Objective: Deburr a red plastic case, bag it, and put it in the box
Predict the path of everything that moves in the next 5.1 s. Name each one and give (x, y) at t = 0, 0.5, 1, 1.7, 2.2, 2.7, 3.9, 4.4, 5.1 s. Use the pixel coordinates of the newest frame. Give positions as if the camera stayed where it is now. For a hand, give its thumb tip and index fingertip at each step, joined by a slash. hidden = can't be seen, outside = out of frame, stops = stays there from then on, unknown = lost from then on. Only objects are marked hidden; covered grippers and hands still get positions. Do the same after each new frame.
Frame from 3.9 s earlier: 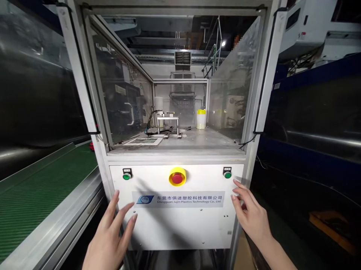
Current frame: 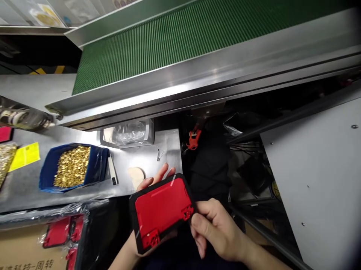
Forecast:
red and black plastic case: (163, 211) (168, 199) (164, 193) (166, 192) (167, 200) (164, 204) (152, 254) (167, 256) (166, 257)
left hand: (172, 238)/(152, 181) (178, 210)/(157, 175) (170, 212)/(155, 174) (173, 211)/(153, 172) (164, 230)/(161, 172) (135, 210)/(158, 177) (129, 265)/(174, 223) outside/(195, 244) outside/(194, 241)
right hand: (189, 220)/(196, 240) (189, 200)/(198, 219) (184, 201)/(186, 225) (189, 192)/(194, 212) (165, 238)/(170, 182) (175, 187)/(157, 202) (155, 193)/(155, 198) (170, 203)/(170, 216) (171, 204)/(172, 215)

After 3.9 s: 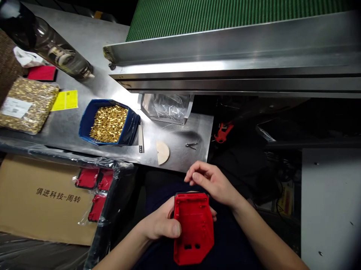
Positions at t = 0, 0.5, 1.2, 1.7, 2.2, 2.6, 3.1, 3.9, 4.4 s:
red and black plastic case: (193, 228) (213, 237) (212, 237) (212, 234) (210, 233) (206, 234) (203, 235) (210, 225) (209, 227)
small metal clippers: (191, 146) (191, 146) (191, 146) (191, 146) (191, 146) (191, 146) (195, 142) (207, 198) (204, 198)
left hand: (179, 233)/(209, 206) (203, 254)/(235, 234) (201, 248)/(233, 231) (199, 238)/(229, 222) (198, 235)/(229, 226) (194, 231)/(224, 220) (193, 226)/(218, 210) (214, 217)/(224, 210) (216, 222)/(218, 216)
right hand: (192, 170)/(189, 175) (213, 186)/(209, 199) (214, 187)/(211, 198) (213, 184)/(212, 193) (214, 185)/(209, 191) (214, 181)/(207, 185) (193, 148)/(194, 144) (215, 208)/(207, 196) (212, 210)/(206, 198)

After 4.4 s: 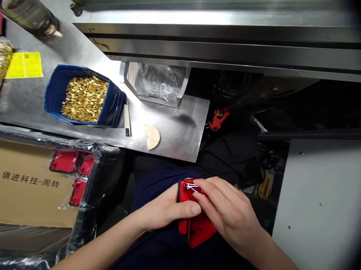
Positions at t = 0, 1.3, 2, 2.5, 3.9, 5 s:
red and black plastic case: (195, 215) (192, 216) (191, 187) (198, 187) (188, 196) (188, 181)
small metal clippers: (192, 186) (179, 128) stops
left hand: (204, 210)/(206, 203) (195, 202)/(200, 178) (186, 164)/(195, 163) (196, 177)/(203, 163) (190, 174)/(199, 179) (184, 163)/(193, 163)
right hand: (200, 197)/(194, 185) (178, 132)/(180, 127) (195, 208)/(194, 207) (200, 194)/(201, 200) (199, 186)/(195, 193) (196, 186)/(191, 182)

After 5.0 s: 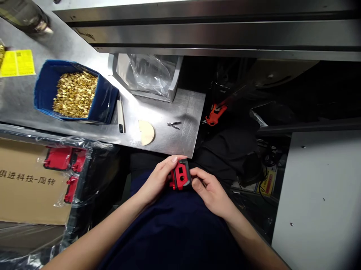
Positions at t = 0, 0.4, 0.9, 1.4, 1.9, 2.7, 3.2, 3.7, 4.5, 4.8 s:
red and black plastic case: (180, 175) (178, 168) (181, 171) (179, 176) (179, 170) (181, 166) (182, 164) (168, 175) (142, 196) (140, 196)
beige half-round sponge: (147, 132) (147, 132) (147, 132) (147, 132) (147, 132) (147, 132) (147, 132) (147, 132) (138, 127) (157, 146)
left hand: (177, 158)/(187, 158) (174, 151)/(182, 150) (173, 153)/(186, 148) (181, 161)/(186, 156) (177, 156)/(181, 151) (189, 187)/(177, 146) (187, 184)/(174, 146) (157, 161)/(169, 143) (127, 176)/(149, 167) (127, 173)/(151, 167)
right hand: (188, 181)/(184, 177) (179, 180)/(179, 184) (183, 169)/(178, 164) (180, 173)/(178, 175) (180, 173)/(175, 177) (189, 163)/(182, 172) (196, 159)/(189, 162) unknown

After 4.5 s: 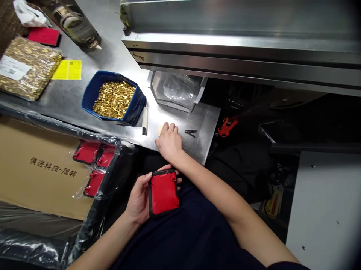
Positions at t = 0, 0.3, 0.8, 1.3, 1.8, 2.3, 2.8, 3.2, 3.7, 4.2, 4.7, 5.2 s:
red and black plastic case: (164, 193) (163, 193) (178, 196) (178, 203) (177, 202) (177, 203) (176, 201) (175, 202) (177, 200) (165, 188) (163, 183) (167, 183)
beige half-round sponge: (161, 130) (178, 148) (193, 192) (188, 203) (186, 201) (185, 201) (184, 200) (195, 195) (188, 188) (162, 137) stops
orange air blow gun: (227, 127) (227, 127) (227, 127) (227, 127) (227, 127) (227, 127) (227, 127) (227, 127) (227, 127) (227, 127) (223, 130) (218, 185)
left hand: (153, 173)/(170, 167) (153, 169)/(172, 168) (181, 168)/(191, 176) (181, 175)/(191, 181) (179, 174)/(189, 181) (180, 173)/(189, 181) (179, 172)/(189, 180) (178, 173)/(189, 180) (178, 171)/(186, 178) (157, 167)/(171, 169) (158, 166)/(170, 162) (162, 169)/(170, 162)
right hand: (157, 139)/(165, 125) (175, 156)/(176, 147) (196, 204)/(196, 204) (194, 211)/(200, 212) (192, 208)/(199, 207) (192, 204)/(198, 204) (191, 206)/(196, 206) (194, 204)/(198, 205) (188, 201)/(194, 202) (171, 134)/(174, 130) (230, 128)/(222, 124) (226, 182)/(222, 175)

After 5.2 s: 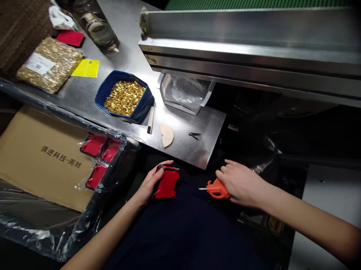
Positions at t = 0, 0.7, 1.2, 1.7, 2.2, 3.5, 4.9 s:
red and black plastic case: (166, 182) (174, 188) (188, 189) (174, 179) (179, 166) (205, 155) (205, 155)
orange air blow gun: (218, 189) (224, 177) (216, 183) (229, 136) (235, 129) stops
small clear plastic bag: hidden hidden hidden hidden hidden (182, 91) (199, 149)
left hand: (163, 167)/(171, 161) (173, 195)/(179, 162) (178, 203)/(199, 166) (169, 166)/(178, 160) (174, 152)/(182, 150) (196, 78)/(193, 86) (187, 128)/(186, 141)
right hand: (227, 187)/(222, 180) (244, 191)/(243, 193) (232, 186)/(235, 187) (229, 136)/(226, 130) (219, 152)/(216, 155) (212, 166)/(212, 162) (220, 144)/(218, 139)

